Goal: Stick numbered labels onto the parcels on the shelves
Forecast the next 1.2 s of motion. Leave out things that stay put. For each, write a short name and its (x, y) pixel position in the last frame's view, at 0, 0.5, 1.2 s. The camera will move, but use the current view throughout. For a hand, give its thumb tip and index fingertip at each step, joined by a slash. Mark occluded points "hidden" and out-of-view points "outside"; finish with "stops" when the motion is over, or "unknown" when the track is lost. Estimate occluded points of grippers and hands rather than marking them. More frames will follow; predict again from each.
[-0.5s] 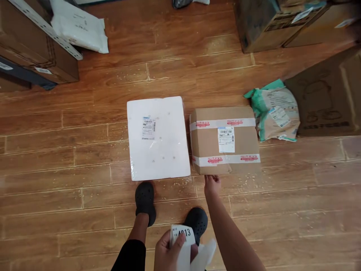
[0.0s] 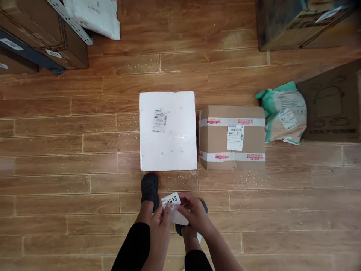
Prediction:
left hand: (172, 203)/(173, 202) (170, 204)/(172, 205) (169, 202)/(168, 214)
right hand: (172, 208)/(172, 202) (171, 199)/(173, 196) (171, 193)/(171, 195)

